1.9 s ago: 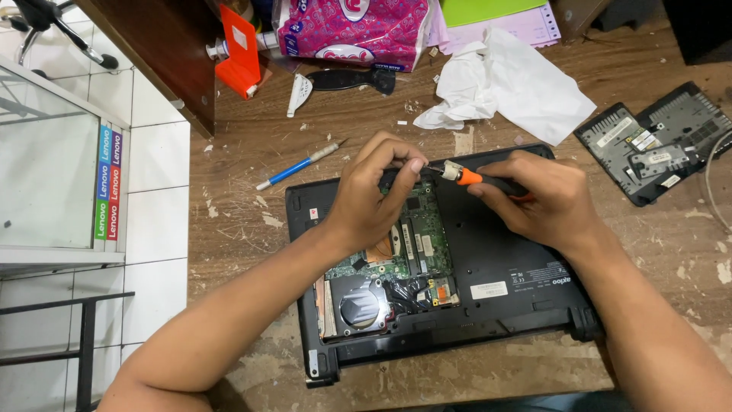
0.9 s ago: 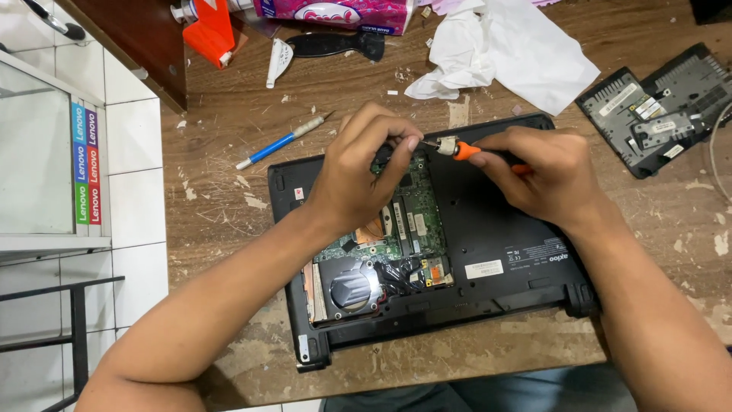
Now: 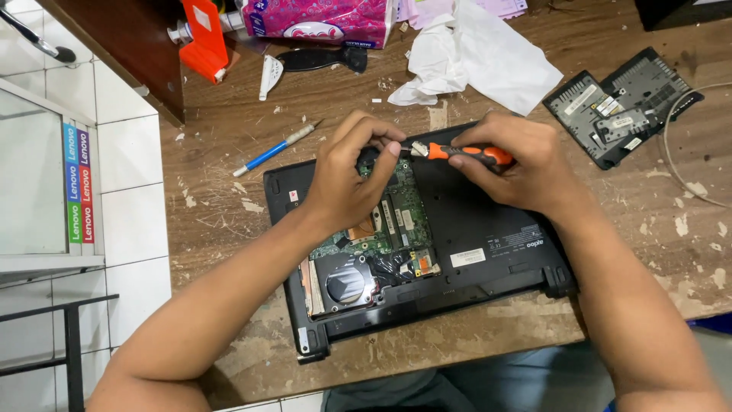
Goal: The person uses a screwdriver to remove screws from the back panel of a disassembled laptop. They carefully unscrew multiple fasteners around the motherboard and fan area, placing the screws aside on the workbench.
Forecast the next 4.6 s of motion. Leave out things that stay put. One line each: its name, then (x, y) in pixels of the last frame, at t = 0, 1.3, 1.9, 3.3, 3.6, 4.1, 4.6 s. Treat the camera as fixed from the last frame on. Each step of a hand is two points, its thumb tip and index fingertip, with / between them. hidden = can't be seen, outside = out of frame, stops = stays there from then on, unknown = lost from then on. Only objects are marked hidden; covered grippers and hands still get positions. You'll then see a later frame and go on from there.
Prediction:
orange and black screwdriver: (457, 152) (624, 298) (548, 295) (540, 293) (520, 298) (541, 295) (520, 290)
left hand: (394, 140)/(403, 135) (415, 162)/(414, 168) (418, 177)/(421, 176) (435, 221)/(431, 218) stops
right hand: (448, 155)/(451, 147) (623, 300)/(667, 277) (562, 301)/(575, 282) (553, 294)/(570, 279) (543, 325)/(537, 307) (543, 326)/(561, 286) (526, 292)/(585, 312)

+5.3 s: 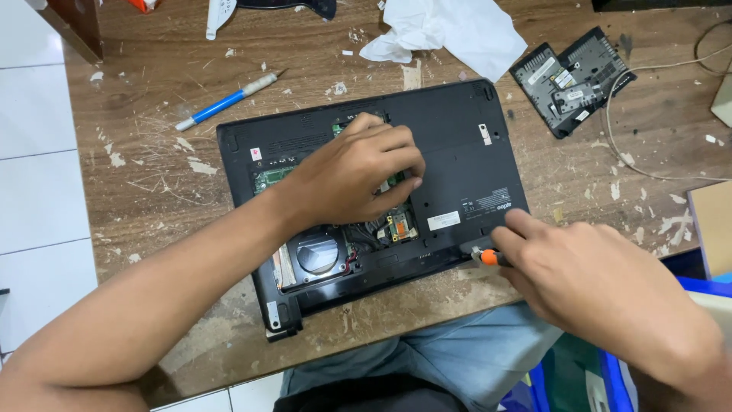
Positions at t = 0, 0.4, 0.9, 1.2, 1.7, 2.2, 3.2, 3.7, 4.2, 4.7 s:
orange and black screwdriver: (499, 259) (499, 257) (469, 268) (465, 264) (443, 264) (445, 260) (442, 260) stops
right hand: (505, 269)/(528, 267) (488, 271)/(529, 264) (470, 284)/(494, 275) (467, 282)/(495, 275) (438, 262)/(490, 282) (425, 271)/(485, 267) (414, 274)/(497, 284) (435, 265)/(491, 273) (450, 275)/(478, 266) (501, 270)/(461, 267)

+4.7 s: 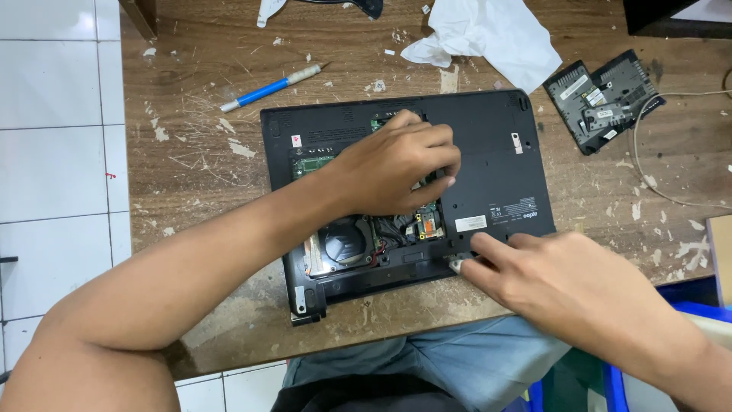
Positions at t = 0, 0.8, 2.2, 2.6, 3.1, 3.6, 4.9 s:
orange and black screwdriver: (467, 265) (486, 264) (497, 116) (495, 116) (494, 118) (493, 119) (547, 177)
left hand: (450, 180)/(442, 182) (451, 180)/(443, 182) (437, 115)/(447, 100) (440, 111)/(440, 107) (438, 110)/(438, 110) (437, 113)/(438, 112) (448, 123)/(445, 124)
right hand: (527, 276)/(488, 269) (488, 275)/(520, 267) (479, 123)/(492, 110) (477, 124)/(492, 111) (475, 124)/(491, 112) (474, 127)/(489, 113) (549, 192)/(580, 141)

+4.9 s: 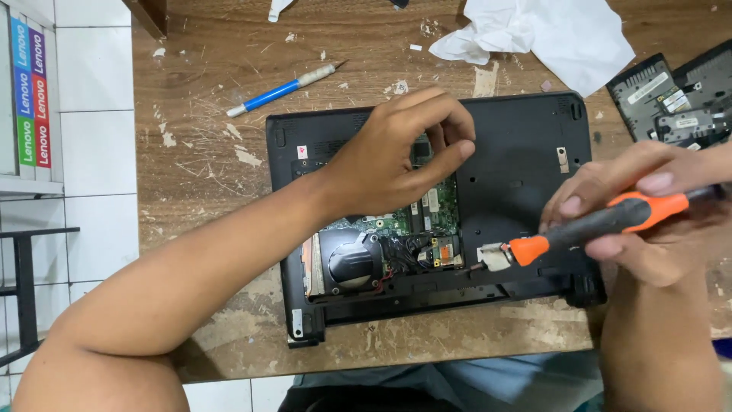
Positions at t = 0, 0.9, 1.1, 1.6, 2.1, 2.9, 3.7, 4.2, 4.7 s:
orange and black screwdriver: (595, 224) (489, 231) (488, 231) (477, 237) (489, 232) (483, 234) (482, 237) (486, 226) (489, 225)
left hand: (472, 148)/(469, 148) (461, 219)/(473, 223) (454, 203)/(472, 222) (453, 199)/(461, 217) (460, 269)/(489, 209) (453, 278)/(484, 232) (465, 282)/(449, 232) (469, 267)/(458, 231) (471, 267)/(465, 234)
right hand: (596, 241)/(645, 188) (496, 237)/(501, 208) (495, 239)/(500, 210) (485, 250)/(487, 232) (470, 249)/(495, 186) (482, 257)/(512, 220) (482, 264)/(511, 234) (479, 247)/(514, 207) (484, 243)/(526, 208)

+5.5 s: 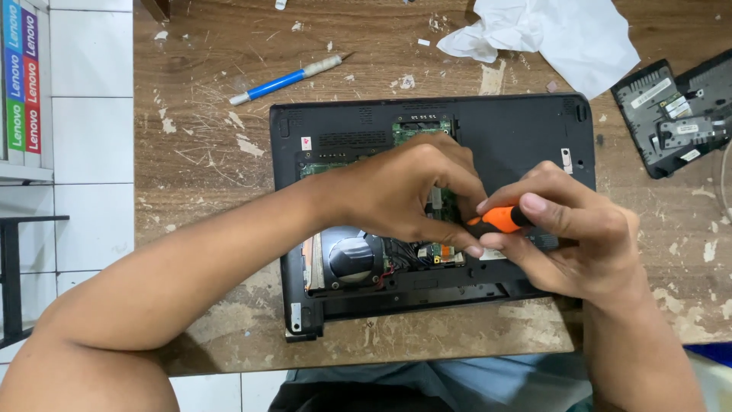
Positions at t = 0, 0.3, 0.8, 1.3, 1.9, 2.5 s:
left hand: (477, 261)/(479, 237) (478, 255)/(465, 236) (479, 253)/(471, 237) (477, 253)/(475, 236) (472, 276)/(473, 220) (464, 283)/(484, 233)
right hand: (486, 243)/(527, 200) (491, 241)/(529, 202) (490, 240)/(529, 203) (491, 237)/(531, 199) (488, 248)/(514, 214) (486, 252)/(527, 221)

